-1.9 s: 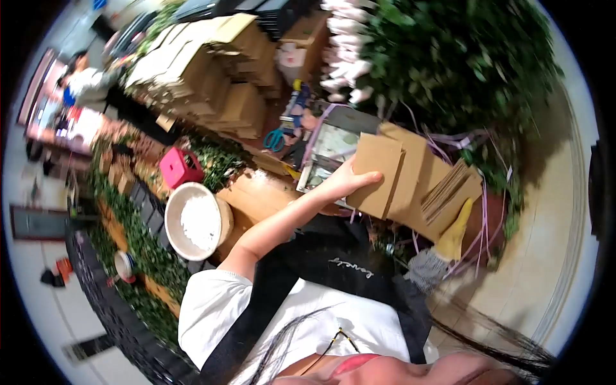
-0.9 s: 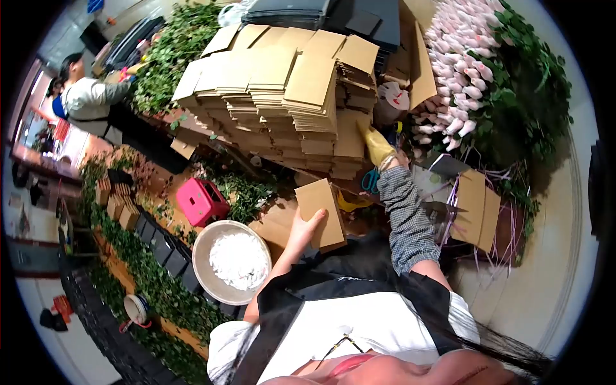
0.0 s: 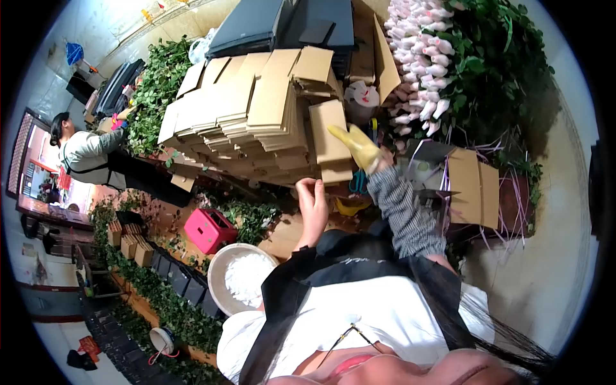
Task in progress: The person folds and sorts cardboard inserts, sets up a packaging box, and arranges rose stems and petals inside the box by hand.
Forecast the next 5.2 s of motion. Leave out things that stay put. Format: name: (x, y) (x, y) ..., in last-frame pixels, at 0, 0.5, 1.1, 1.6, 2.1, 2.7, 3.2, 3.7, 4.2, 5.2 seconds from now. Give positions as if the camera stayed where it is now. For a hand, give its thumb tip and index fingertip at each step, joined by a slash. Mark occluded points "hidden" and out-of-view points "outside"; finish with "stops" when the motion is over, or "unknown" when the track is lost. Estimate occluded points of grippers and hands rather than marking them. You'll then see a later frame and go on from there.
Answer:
bundle of folded cardboard inserts: (470, 189) (470, 189) (470, 189) (470, 189) (468, 181) (469, 179) (509, 196) (505, 222) (501, 233) (504, 219)
left hand: (319, 182)/(314, 181) (313, 160)/(322, 166) (326, 162)/(334, 167) (462, 223)/(462, 220) (476, 201)/(474, 184) (479, 200)/(477, 182) (509, 193)/(496, 186) (506, 214)/(498, 212) (511, 221)/(503, 220) (510, 211)/(496, 204)
right hand: (335, 138)/(339, 127) (325, 120)/(340, 118) (326, 125)/(344, 116) (493, 196)/(494, 194) (470, 183)/(480, 184) (474, 178)/(472, 177) (523, 200)/(514, 196) (518, 226)/(508, 222) (512, 245)/(501, 241) (520, 223)/(510, 217)

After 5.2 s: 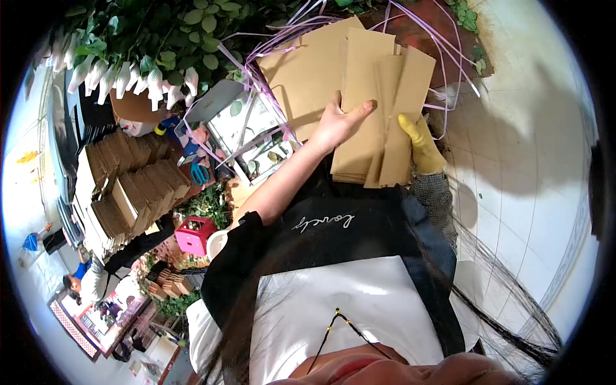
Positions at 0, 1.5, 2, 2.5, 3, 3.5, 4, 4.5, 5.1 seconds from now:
bundle of folded cardboard inserts: (380, 111) (347, 47) (354, 56) (361, 49) (284, 137) (186, 255) (169, 264) (119, 257) (92, 205)
bundle of folded cardboard inserts: hidden hidden hidden hidden (349, 54) (120, 200) (122, 182) (100, 251) hidden
left hand: (371, 102)/(351, 94) (352, 94)/(314, 47) (351, 100)/(316, 58) (374, 116)/(329, 93) (300, 150)/(262, 128) (181, 255)/(180, 242) (165, 264)/(164, 252) (114, 265)/(110, 244) (119, 225)/(102, 239)
right hand: (405, 115)/(395, 99) (346, 97)/(338, 48) (344, 92)/(343, 57) (375, 46)/(360, 23) (271, 74)/(261, 67) (116, 215)/(116, 194) (128, 175)/(117, 178) (113, 272)/(110, 240) (96, 214)/(100, 205)

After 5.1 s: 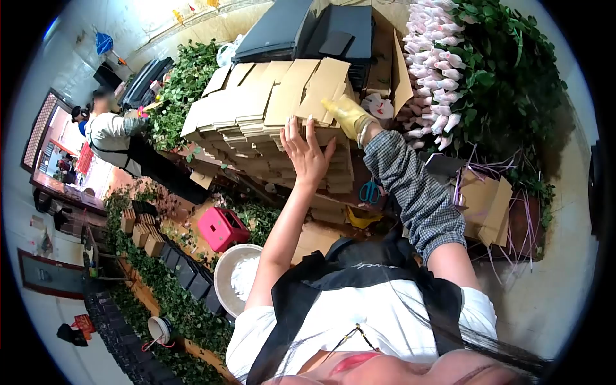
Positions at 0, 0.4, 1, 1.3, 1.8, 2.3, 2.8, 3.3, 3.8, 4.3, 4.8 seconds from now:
bundle of folded cardboard inserts: (494, 212) (494, 212) (494, 212) (494, 212) (494, 212) (494, 212) (494, 212) (494, 212) (502, 210) (526, 211) (539, 214)
left hand: (331, 137)/(309, 117) (334, 136)/(305, 118) (389, 184)/(376, 164) (394, 178)/(384, 169) (399, 180)/(387, 175) (407, 184)/(392, 176) (403, 208)/(386, 188) (454, 220)/(454, 219) (505, 212)/(491, 207) (514, 227)/(513, 203) (528, 239)/(520, 216)
right hand: (320, 100)/(319, 103) (336, 100)/(338, 101) (425, 204)/(431, 182) (422, 204)/(421, 198) (433, 208)/(432, 205) (439, 210)/(437, 203) (447, 198)/(447, 176) (517, 227)/(524, 222) (507, 220)/(509, 216) (536, 217)/(537, 203) (550, 208)/(544, 198)

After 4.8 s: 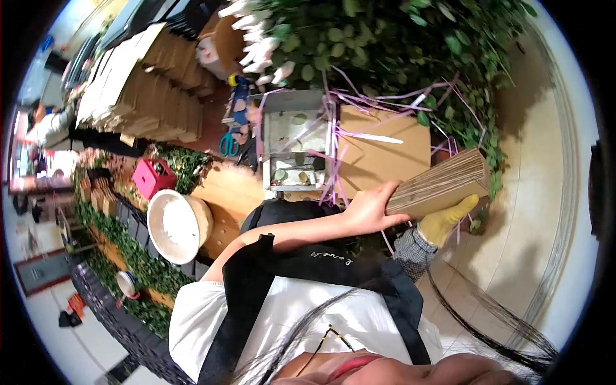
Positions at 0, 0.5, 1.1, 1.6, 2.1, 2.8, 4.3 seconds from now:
bundle of folded cardboard inserts: (440, 186) (288, 102) (209, 127) (200, 103) (188, 105) (202, 111) (200, 108)
bundle of folded cardboard inserts: hidden (159, 149) (192, 114) (143, 106) (143, 106) hidden hidden
left hand: (405, 221)/(397, 181) (250, 166)/(246, 128) (223, 119)/(215, 118) (213, 140)/(202, 124) (220, 126)/(217, 112) (195, 154)/(197, 148) (205, 146)/(199, 128)
right hand: (462, 183)/(459, 162) (284, 81)/(294, 60) (211, 118)/(213, 110) (198, 84)/(209, 90) (191, 87)/(198, 93) (203, 104)/(213, 97) (192, 122)/(202, 107)

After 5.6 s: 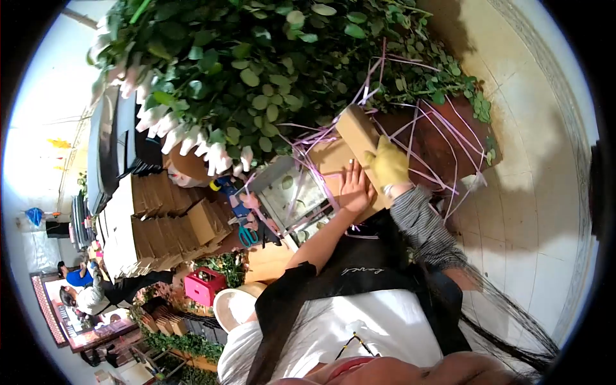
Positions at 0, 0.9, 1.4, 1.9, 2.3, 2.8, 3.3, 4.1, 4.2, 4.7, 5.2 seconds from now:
bundle of folded cardboard inserts: (364, 144) (456, 168) (400, 181) (417, 177) (430, 175) (404, 175) (438, 159) (263, 254) (222, 265) (195, 222) (189, 228)
bundle of folded cardboard inserts: hidden hidden hidden (377, 160) (363, 169) (365, 160) stops
left hand: (371, 187)/(363, 166) (379, 183)/(371, 162) (377, 173)/(373, 168) (379, 166)/(358, 165) (372, 168)/(344, 159) (398, 193)/(376, 167) (392, 191)/(370, 171) (237, 236)/(232, 212) (204, 265)/(202, 244) (210, 282)/(206, 276) (231, 262)/(235, 257)
right hand: (365, 154)/(382, 141) (480, 170)/(472, 153) (420, 177)/(411, 163) (420, 169)/(423, 162) (436, 170)/(426, 163) (441, 165)/(420, 141) (453, 146)/(434, 137) (267, 248)/(265, 214) (214, 261)/(213, 237) (191, 220)/(194, 208) (185, 254)/(178, 228)

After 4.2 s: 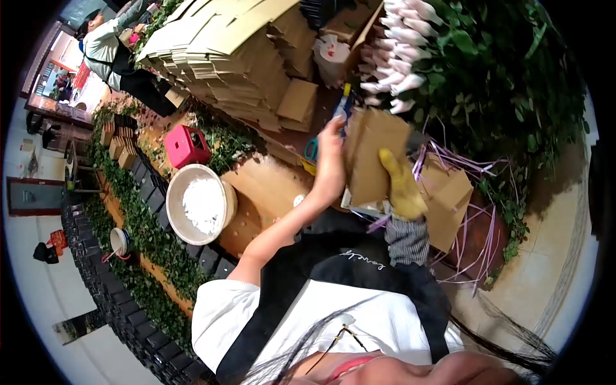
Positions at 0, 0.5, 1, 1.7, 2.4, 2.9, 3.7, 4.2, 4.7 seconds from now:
bundle of folded cardboard inserts: (375, 159) (301, 93) (292, 90) (292, 90) (292, 90) (292, 90) hidden hidden hidden
bundle of folded cardboard inserts: (449, 197) (449, 197) (449, 197) (448, 199) (454, 220) (443, 154) (315, 129) (292, 83) (284, 77)
left hand: (331, 136)/(337, 118) (257, 151)/(258, 142) (315, 158)/(320, 157) (436, 209)/(440, 182) (446, 236)/(441, 211) (403, 198)/(396, 170) (303, 128)/(295, 114) (284, 137)/(286, 136) (285, 117)/(286, 125)
right hand: (385, 150)/(379, 129) (299, 87)/(306, 83) (319, 107)/(342, 82) (445, 216)/(450, 211) (477, 204)/(471, 195) (443, 137)/(440, 134) (331, 108)/(330, 105) (313, 86)/(311, 75) (313, 88)/(322, 75)

